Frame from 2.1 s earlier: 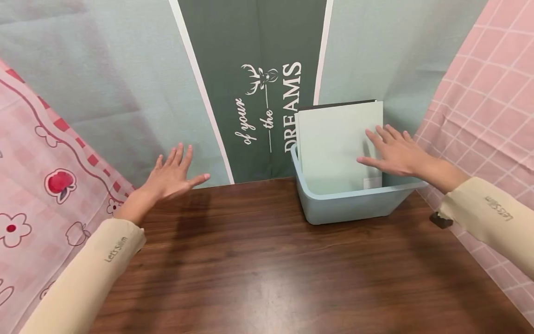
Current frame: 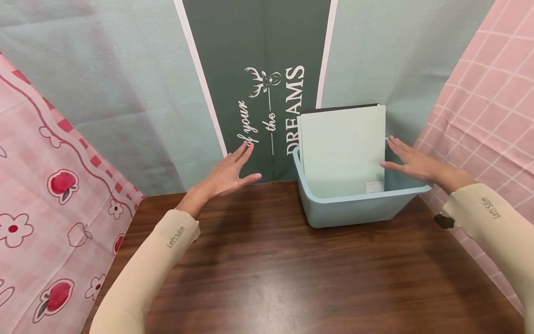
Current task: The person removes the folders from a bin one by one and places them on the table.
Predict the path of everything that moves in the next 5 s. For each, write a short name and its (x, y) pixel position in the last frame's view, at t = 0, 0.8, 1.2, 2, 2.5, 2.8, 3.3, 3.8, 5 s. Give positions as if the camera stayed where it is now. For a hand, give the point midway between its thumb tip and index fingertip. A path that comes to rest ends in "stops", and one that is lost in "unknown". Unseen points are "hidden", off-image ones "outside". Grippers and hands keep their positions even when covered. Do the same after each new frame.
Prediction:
left hand: (261, 159) (277, 156) (288, 153) (298, 144) (304, 138) (308, 135) (311, 134) (315, 134) (317, 138)

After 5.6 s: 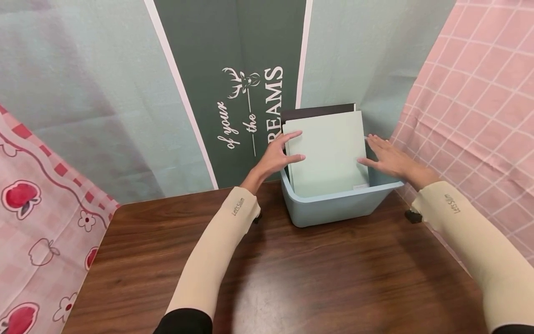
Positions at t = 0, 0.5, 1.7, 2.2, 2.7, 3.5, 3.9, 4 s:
pale green folder: (327, 161) (327, 161) (327, 161) (322, 156) (323, 152) (322, 136) (316, 127) (314, 123)
left hand: (309, 143) (313, 150) (311, 149) (309, 145) (309, 141) (305, 124) (299, 115) (297, 113)

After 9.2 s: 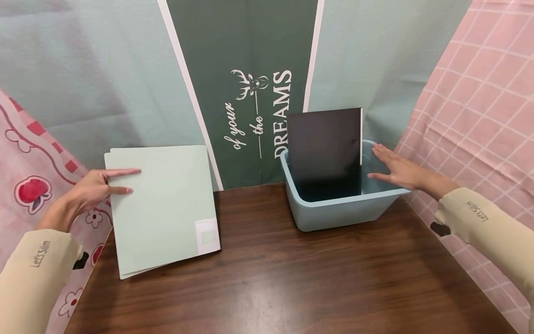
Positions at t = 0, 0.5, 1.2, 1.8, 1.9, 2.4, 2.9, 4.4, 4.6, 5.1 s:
pale green folder: (164, 209) (162, 218) (162, 229) (154, 233) (153, 233) (149, 229) (148, 237) (154, 242) stops
left hand: (138, 183) (137, 193) (137, 204) (138, 206) (138, 207) (139, 203) (134, 209) (136, 208) (139, 206) (144, 200)

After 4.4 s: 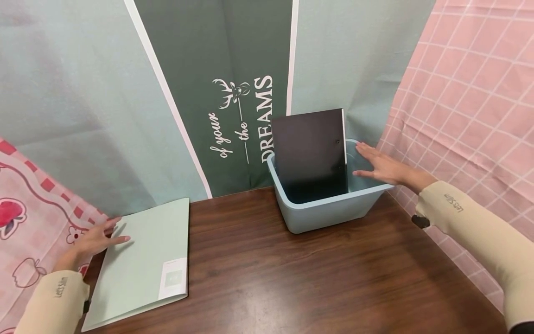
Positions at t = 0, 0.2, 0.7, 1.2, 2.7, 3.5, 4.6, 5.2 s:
left hand: (123, 229) (126, 226) (131, 218) (142, 212) (177, 196) (190, 191) (216, 180) (229, 176)

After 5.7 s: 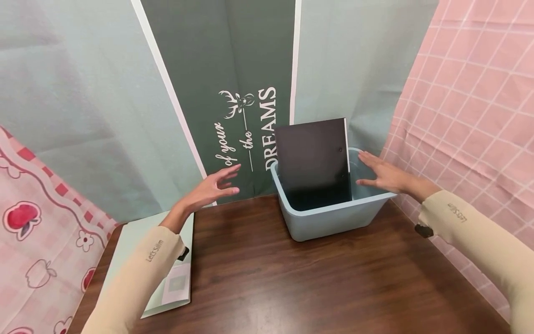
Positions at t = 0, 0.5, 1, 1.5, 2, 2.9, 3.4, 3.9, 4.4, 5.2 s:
left hand: (244, 178) (258, 170) (267, 166) (274, 162) (280, 158) (292, 152) (295, 149) (300, 149) (304, 152) (304, 155)

